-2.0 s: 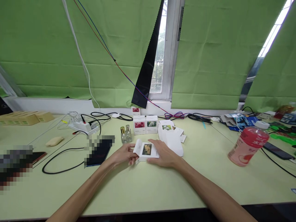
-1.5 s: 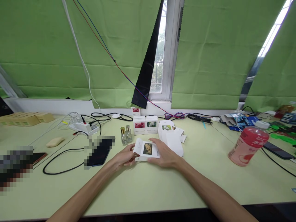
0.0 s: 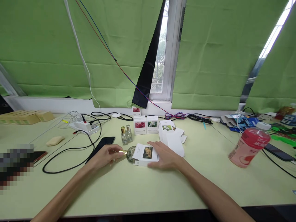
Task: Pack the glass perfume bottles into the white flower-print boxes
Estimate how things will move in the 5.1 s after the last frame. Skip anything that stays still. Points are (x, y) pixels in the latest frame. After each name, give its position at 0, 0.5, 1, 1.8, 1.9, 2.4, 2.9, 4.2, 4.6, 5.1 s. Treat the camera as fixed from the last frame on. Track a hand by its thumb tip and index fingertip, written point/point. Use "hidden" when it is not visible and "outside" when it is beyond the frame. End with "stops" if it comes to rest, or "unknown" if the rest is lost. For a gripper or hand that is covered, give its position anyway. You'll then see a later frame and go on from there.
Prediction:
white box with yellow flower print: (148, 154) (148, 153) (150, 143) (175, 136) (176, 132) (177, 136) (174, 135) (172, 129) stops
yellowish perfume bottle with gold cap: (130, 154) (129, 142) (130, 141) stops
white cardboard insert: hidden hidden hidden (167, 125) (167, 125) (170, 127) (167, 130) (155, 138) stops
white box with green and white flower print: (153, 125) (153, 125) (153, 125) (153, 125) (153, 125) (154, 124) (153, 124) (147, 162) stops
left hand: (127, 153)/(124, 154) (131, 136)/(131, 136) (140, 145)/(139, 146) (160, 124)/(160, 126) (162, 126)/(163, 127) (158, 121)/(155, 124) (153, 125)/(155, 121) (145, 153)/(137, 157) (145, 153)/(138, 157) (144, 153)/(135, 157)
right hand: (149, 167)/(147, 143) (148, 166)/(148, 142) (149, 157)/(151, 129) (176, 126)/(176, 129) (179, 123)/(177, 127) (173, 126)/(177, 125) (173, 131)/(177, 132) (156, 162)/(167, 165) (158, 155)/(164, 158) (141, 178)/(139, 151)

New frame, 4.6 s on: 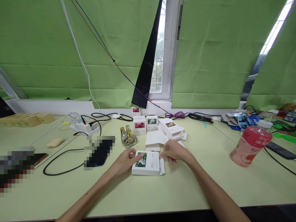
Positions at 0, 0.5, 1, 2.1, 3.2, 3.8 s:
left hand: (144, 153)/(137, 158) (144, 153)/(135, 157) (142, 164)/(142, 164) (139, 166)/(142, 157) (136, 162)/(136, 161) (134, 161)/(132, 161)
right hand: (157, 155)/(164, 158) (141, 179)/(139, 152) (144, 178)/(143, 147) (144, 176)/(143, 146) (145, 177)/(144, 150) (146, 179)/(145, 151)

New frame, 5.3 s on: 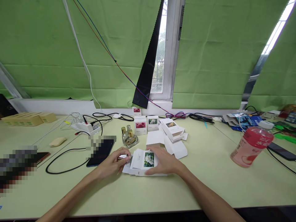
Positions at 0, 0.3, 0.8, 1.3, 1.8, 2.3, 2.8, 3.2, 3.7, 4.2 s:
white cardboard insert: (156, 138) (156, 138) (156, 138) (156, 138) (156, 138) (156, 138) (156, 138) (156, 138) (156, 138) (151, 142)
white box with green and white flower print: (149, 162) (151, 162) (154, 162) (154, 162) (153, 162) (152, 157) (174, 123) (175, 127) (170, 128) (182, 129)
clear perfume bottle with silver cap: (127, 158) (128, 161) (120, 156) (118, 151) (121, 147) stops
white cardboard insert: (127, 168) (127, 168) (127, 168) (127, 168) (131, 164) (131, 148) (137, 129) (164, 131) (163, 135) (157, 128)
left hand: (132, 156)/(132, 160) (127, 154)/(127, 158) (119, 146)/(118, 150) (122, 145)/(121, 146) (123, 141)/(123, 140) (137, 150)/(133, 155) (130, 128)/(127, 134) (162, 132)/(160, 137) (152, 125)/(150, 124) (142, 126)/(142, 121)
right hand: (146, 177)/(146, 151) (148, 177)/(147, 151) (151, 177)/(150, 151) (150, 177)/(150, 151) (149, 177)/(149, 150) (145, 169)/(149, 140) (170, 125)/(173, 117) (175, 123)/(176, 122) (168, 134)/(178, 127) (147, 142)/(147, 137)

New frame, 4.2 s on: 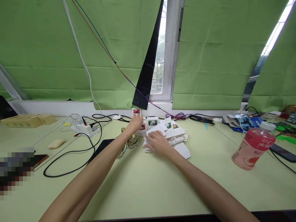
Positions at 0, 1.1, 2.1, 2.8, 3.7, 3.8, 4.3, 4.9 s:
white cardboard insert: (157, 129) (167, 132) stops
white box with red flower print: (141, 128) (152, 160) (148, 163) (150, 163) (152, 165) (153, 166) (154, 165) (162, 165)
left hand: (141, 128)/(142, 122) (149, 153)/(146, 153) (147, 159)/(139, 161) (141, 169)/(142, 170) (144, 166)/(145, 161) (143, 169)/(144, 160) (146, 173)/(147, 169) (135, 167)/(131, 169)
right hand: (147, 143)/(147, 138) (161, 154)/(165, 153) (151, 173)/(149, 149) (151, 175)/(151, 155) (156, 180)/(154, 156) (157, 181)/(154, 157) (158, 181)/(154, 156) (167, 183)/(163, 158)

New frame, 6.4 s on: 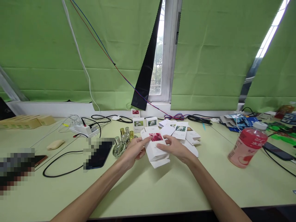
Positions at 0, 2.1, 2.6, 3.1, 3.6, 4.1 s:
white box with red flower print: (156, 147) hidden hidden (171, 132) (168, 129) (160, 127)
white cardboard insert: (145, 134) (170, 124) (169, 126) (168, 127) (166, 127) hidden
white box with green and white flower print: (152, 123) (152, 123) (152, 123) (151, 133) (151, 148) (150, 165)
left hand: (153, 136)/(149, 145) (165, 122)/(164, 122) unknown

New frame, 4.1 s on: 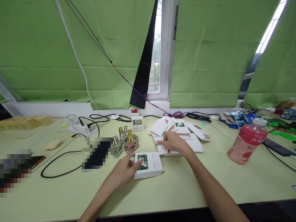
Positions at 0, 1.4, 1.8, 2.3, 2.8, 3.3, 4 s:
white box with green and white flower print: (148, 165) (142, 167) (143, 169) (145, 174) (146, 175) (147, 175) (149, 171)
clear perfume bottle with silver cap: hidden hidden hidden hidden hidden (127, 178) (122, 168)
left hand: (144, 159)/(140, 156) (135, 176)/(137, 177) (135, 181)/(138, 171) (134, 182)/(134, 172) (139, 187)/(140, 183) (130, 178)/(130, 177) (118, 158)/(116, 156)
right hand: (157, 143)/(164, 149) (141, 186)/(140, 159) (144, 192)/(140, 159) (151, 201)/(142, 166) (150, 198)/(142, 165) (152, 198)/(145, 166) (145, 190)/(148, 161)

